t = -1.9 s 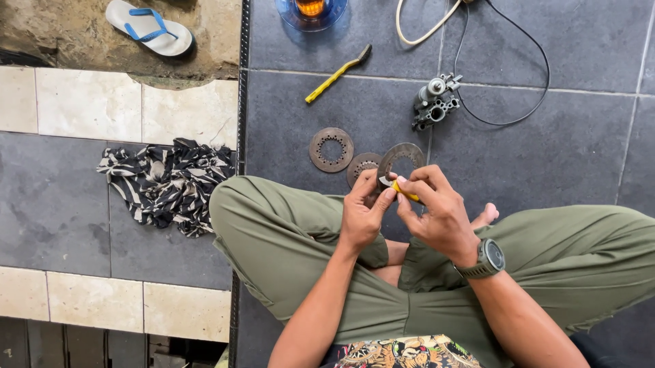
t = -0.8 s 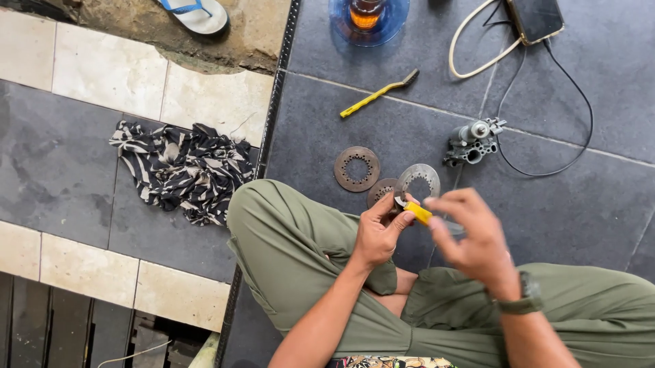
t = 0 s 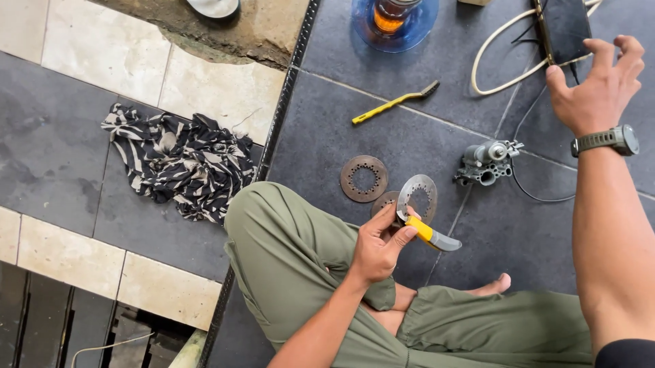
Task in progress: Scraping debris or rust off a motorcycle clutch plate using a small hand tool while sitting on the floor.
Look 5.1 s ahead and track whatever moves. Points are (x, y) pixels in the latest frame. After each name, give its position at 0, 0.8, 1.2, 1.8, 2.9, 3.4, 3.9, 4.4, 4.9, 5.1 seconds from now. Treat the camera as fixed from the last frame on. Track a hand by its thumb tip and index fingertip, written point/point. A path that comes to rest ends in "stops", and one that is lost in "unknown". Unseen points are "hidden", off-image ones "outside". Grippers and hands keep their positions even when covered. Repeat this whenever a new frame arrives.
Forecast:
metal clutch plate: (417, 200) (418, 194) (420, 201) (428, 212) (413, 209) (422, 206) (421, 210) (420, 207) stops
smartphone: (566, 26) (566, 26) (566, 26) (566, 26) (566, 26) (574, 56) (567, 64) (568, 69) stops
left hand: (415, 232)/(417, 213) (416, 227)/(418, 207) (416, 231)/(419, 212) (418, 239)/(423, 223) (407, 233)/(406, 201) (414, 232)/(416, 205) stops
right hand: (557, 68)/(588, 44) (563, 78)/(605, 46) (492, 187)/(497, 173) (423, 251)/(427, 242) (546, 99)/(580, 77) (552, 81)/(604, 49) (543, 93)/(564, 57) (556, 95)/(597, 69) (552, 92)/(585, 64) (551, 91)/(584, 67)

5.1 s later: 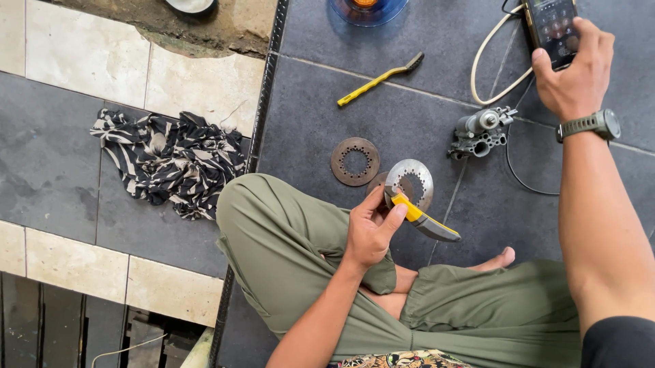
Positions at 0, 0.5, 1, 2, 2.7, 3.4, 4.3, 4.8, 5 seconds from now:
metal clutch plate: (409, 185) (410, 188) (410, 192) (412, 197) (406, 199) (406, 193) (422, 220) (426, 228) (427, 231)
yellow and gray utility knife: (423, 218) (424, 218) (424, 224) (430, 218) (585, 88) (594, 93) (456, 234) (459, 235) (459, 229)
smartphone: (554, 27) (559, 47) (559, 47) (559, 47) (559, 47) (559, 47) hidden hidden hidden
left hand: (403, 213)/(405, 190) (404, 214)/(404, 185) (412, 217)/(408, 191) (411, 222)/(410, 201) (399, 217)/(403, 210) (399, 211)/(402, 201) (407, 231)/(416, 216) (411, 234)/(421, 224) (412, 236)/(422, 228)
right hand: (543, 53)/(575, 24) (539, 86)/(561, 65) (415, 231)/(408, 208) (425, 229)/(416, 213) (573, 89)/(581, 75) (581, 88)/(582, 85) (442, 233)/(445, 219) (449, 232)/(450, 224) (445, 229)/(454, 224)

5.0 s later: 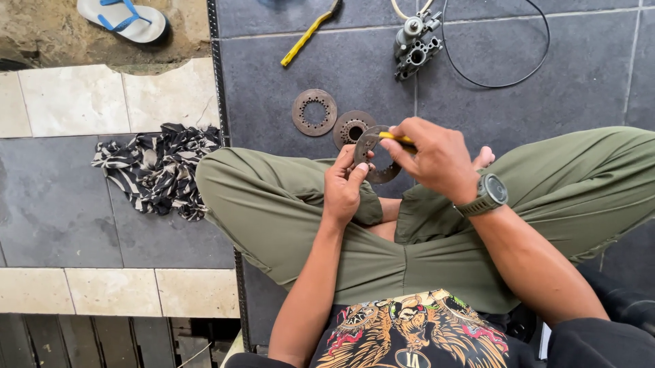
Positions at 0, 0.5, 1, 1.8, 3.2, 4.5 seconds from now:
yellow and gray utility knife: (400, 139) (399, 134) (392, 148) (391, 143) (388, 144) (392, 137)
left hand: (365, 164)/(373, 153) (364, 164)/(373, 156) (365, 163)/(375, 156) (368, 162)/(377, 158) (369, 157)/(372, 133) (370, 161)/(371, 138)

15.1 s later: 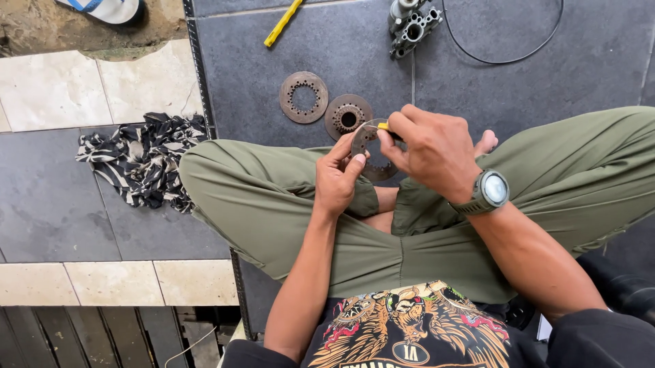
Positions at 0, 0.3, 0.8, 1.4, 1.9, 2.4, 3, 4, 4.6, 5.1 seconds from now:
yellow and gray utility knife: (389, 129) (389, 129) (383, 137) (385, 132) (383, 135) (381, 138) (380, 139) (378, 142) (380, 142) (384, 137)
right hand: (386, 130)/(402, 138) (385, 130)/(401, 138) (381, 135)/(399, 144) stops

